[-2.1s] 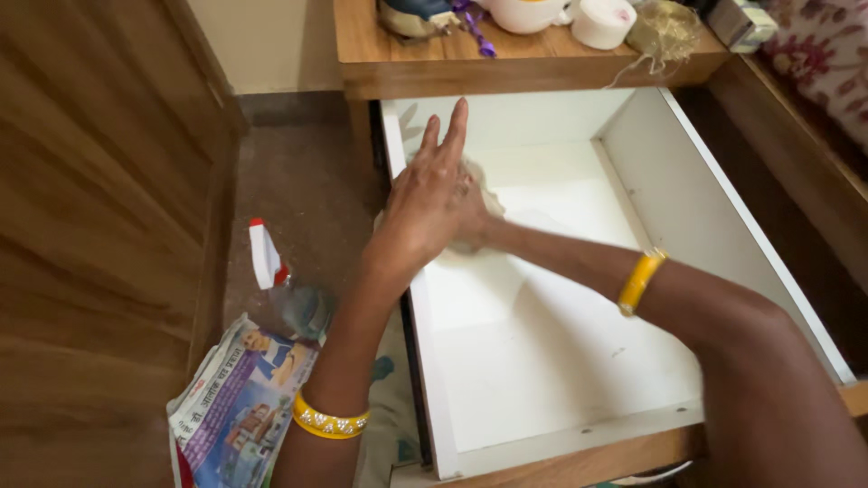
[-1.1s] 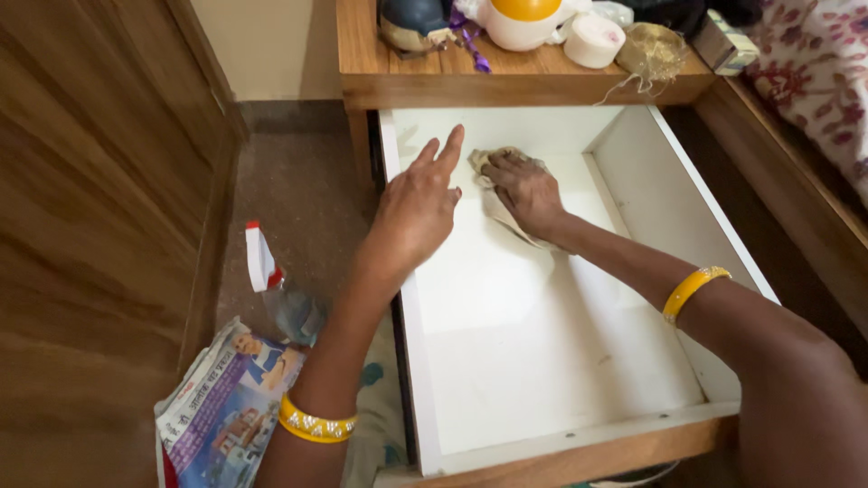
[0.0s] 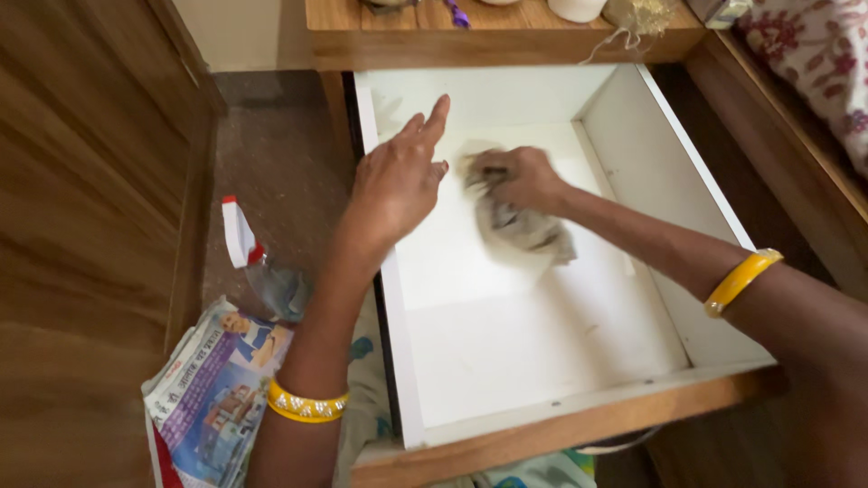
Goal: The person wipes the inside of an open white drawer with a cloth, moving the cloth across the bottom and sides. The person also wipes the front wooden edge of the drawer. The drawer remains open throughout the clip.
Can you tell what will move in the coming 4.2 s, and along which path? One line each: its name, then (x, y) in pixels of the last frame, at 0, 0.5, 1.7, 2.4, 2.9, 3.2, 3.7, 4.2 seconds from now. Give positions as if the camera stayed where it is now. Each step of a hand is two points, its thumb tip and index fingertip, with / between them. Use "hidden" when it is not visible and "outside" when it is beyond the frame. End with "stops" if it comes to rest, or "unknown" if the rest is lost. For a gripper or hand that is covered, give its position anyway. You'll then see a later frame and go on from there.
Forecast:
beige cleaning cloth: (515, 214) (513, 387) (455, 276) (521, 173) (443, 241) (469, 306) (395, 181) (414, 276)
left hand: (446, 162)/(440, 91) (439, 159)/(440, 95) (440, 167)/(447, 110) (436, 156)/(433, 93) (421, 150)/(428, 76) (394, 138)/(383, 58) (373, 144)/(351, 73) (373, 142)/(350, 78)
right hand: (498, 188)/(477, 167) (492, 400)/(457, 408) (441, 269)/(410, 248) (516, 155)/(499, 138) (418, 226)/(393, 207) (451, 285)/(415, 283) (381, 143)/(377, 123) (408, 246)/(397, 203)

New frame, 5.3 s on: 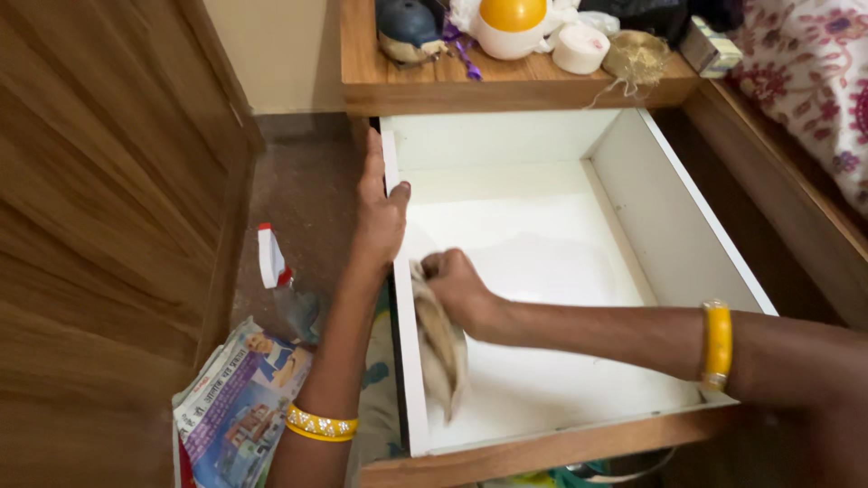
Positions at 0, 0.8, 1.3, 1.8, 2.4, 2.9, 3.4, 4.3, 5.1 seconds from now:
beige cleaning cloth: (438, 342) (453, 368) (504, 407) (501, 415) (504, 410) (510, 432) (484, 405) (600, 413) (540, 437)
left hand: (406, 185)/(377, 131) (404, 181)/(378, 125) (404, 177)/(377, 125) (407, 179)/(386, 126) (404, 179)/(383, 129) (403, 179)/(390, 129) (404, 180)/(393, 121) (475, 277)/(487, 239) (469, 266)/(485, 232)
right hand: (409, 292)/(407, 289) (423, 332)/(412, 324) (463, 404)/(446, 410) (451, 432)/(448, 433) (454, 426)/(451, 435) (475, 434)/(456, 437) (521, 426)/(512, 422) (570, 392)/(552, 380) (553, 479)/(520, 471)

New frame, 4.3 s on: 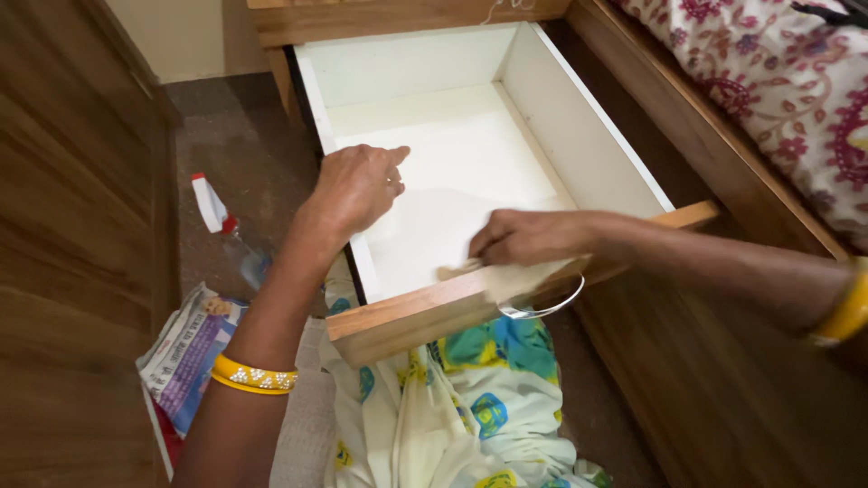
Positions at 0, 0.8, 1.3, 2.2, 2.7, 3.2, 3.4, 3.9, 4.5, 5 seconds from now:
beige cleaning cloth: (513, 275) (449, 270) (646, 234) (598, 247) (529, 249) (401, 315) (398, 310) (333, 121) (342, 148) (335, 133)
left hand: (398, 185)/(405, 152) (392, 177)/(403, 147) (399, 158)/(407, 138) (399, 172)/(403, 155) (395, 138)/(398, 119) (331, 236)/(284, 177) (323, 242)/(286, 183) (365, 246)/(293, 179) (401, 232)/(323, 147) (382, 223)/(311, 155)
right hand: (485, 260)/(474, 261) (464, 299)/(438, 298) (638, 252)/(624, 237) (599, 255)/(592, 245) (525, 277)/(511, 262) (426, 303)/(383, 294) (390, 275)/(348, 273) (321, 89)/(299, 81) (347, 138)/(320, 132) (329, 112)/(310, 101)

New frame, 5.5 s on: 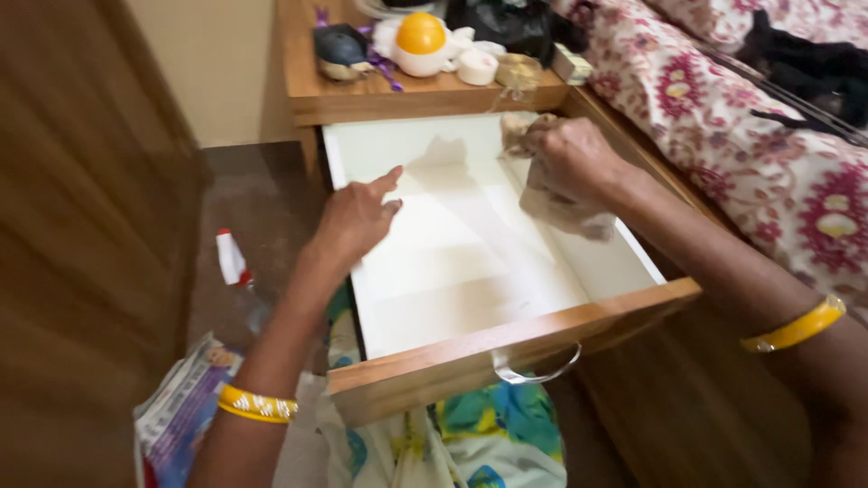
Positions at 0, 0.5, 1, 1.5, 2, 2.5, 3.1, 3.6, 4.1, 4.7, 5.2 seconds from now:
beige cleaning cloth: (553, 190) (547, 170) (565, 198) (620, 256) (631, 286) (521, 344) (516, 339) (523, 283) (496, 227) (406, 183) (482, 183)
left hand: (396, 204)/(396, 167) (390, 208)/(394, 177) (392, 214)/(394, 185) (392, 211)/(393, 186) (393, 206)/(394, 179) (392, 193)/(397, 175) (387, 189)/(394, 175) (390, 201)/(394, 180) (390, 201)/(396, 171) (386, 216)/(393, 167) (390, 209)/(390, 155)
right hand: (541, 159)/(515, 150) (540, 156)/(534, 136) (562, 176)/(559, 169) (635, 259)/(625, 251) (641, 285)/(627, 268) (531, 316)/(506, 304) (527, 308)/(507, 298) (508, 250)/(491, 234) (478, 227)/(484, 215) (410, 216)/(398, 188) (479, 185)/(481, 169)

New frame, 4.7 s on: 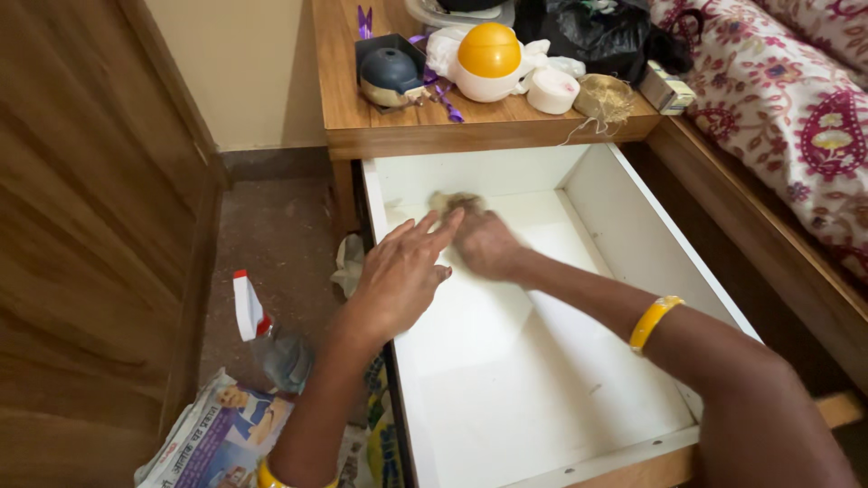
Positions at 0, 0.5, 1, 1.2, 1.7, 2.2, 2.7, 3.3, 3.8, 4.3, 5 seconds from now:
beige cleaning cloth: (458, 211) (544, 211) (457, 354) (465, 286) (549, 230) (607, 315) (644, 398) (479, 429) (549, 303) (468, 297) (427, 230)
left hand: (441, 270)/(455, 209) (449, 264)/(454, 197) (446, 260)/(450, 195) (432, 255)/(450, 199) (445, 263)/(456, 212) (451, 261)/(463, 217) (453, 259)/(465, 217) (450, 261)/(465, 218) (447, 259)/(464, 214) (435, 262)/(458, 218) (442, 263)/(444, 235)
right hand: (460, 250)/(447, 216) (541, 214)/(544, 195) (440, 351)/(419, 331) (397, 288)/(392, 268) (534, 226)/(537, 208) (586, 331)/(589, 270) (640, 368)/(640, 375) (488, 423)/(493, 419) (552, 312)/(525, 284) (444, 279)/(439, 272) (410, 262)/(397, 248)

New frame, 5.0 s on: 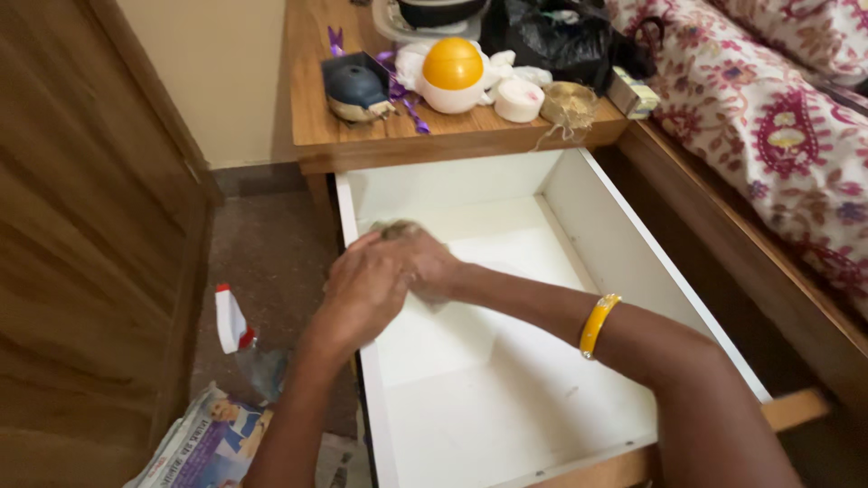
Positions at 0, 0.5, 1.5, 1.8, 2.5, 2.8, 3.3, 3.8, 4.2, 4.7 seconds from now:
beige cleaning cloth: (404, 241) (407, 194) (415, 183) (503, 183) (514, 204) (412, 225) (492, 211) (542, 240) (602, 365) (554, 275)
left hand: (411, 273)/(413, 245) (417, 277)/(423, 278) (419, 276)/(426, 270) (420, 278)/(429, 268) (421, 277)/(432, 263) (419, 276)/(425, 222) (415, 277)/(428, 234) stops
right hand: (388, 274)/(374, 260) (393, 228)/(367, 205) (411, 208)/(388, 187) (486, 199)/(492, 179) (513, 212)/(517, 204) (398, 261)/(393, 248) (491, 224)/(490, 223) (554, 253)/(559, 252) (622, 375)/(616, 372) (569, 300)/(576, 300)

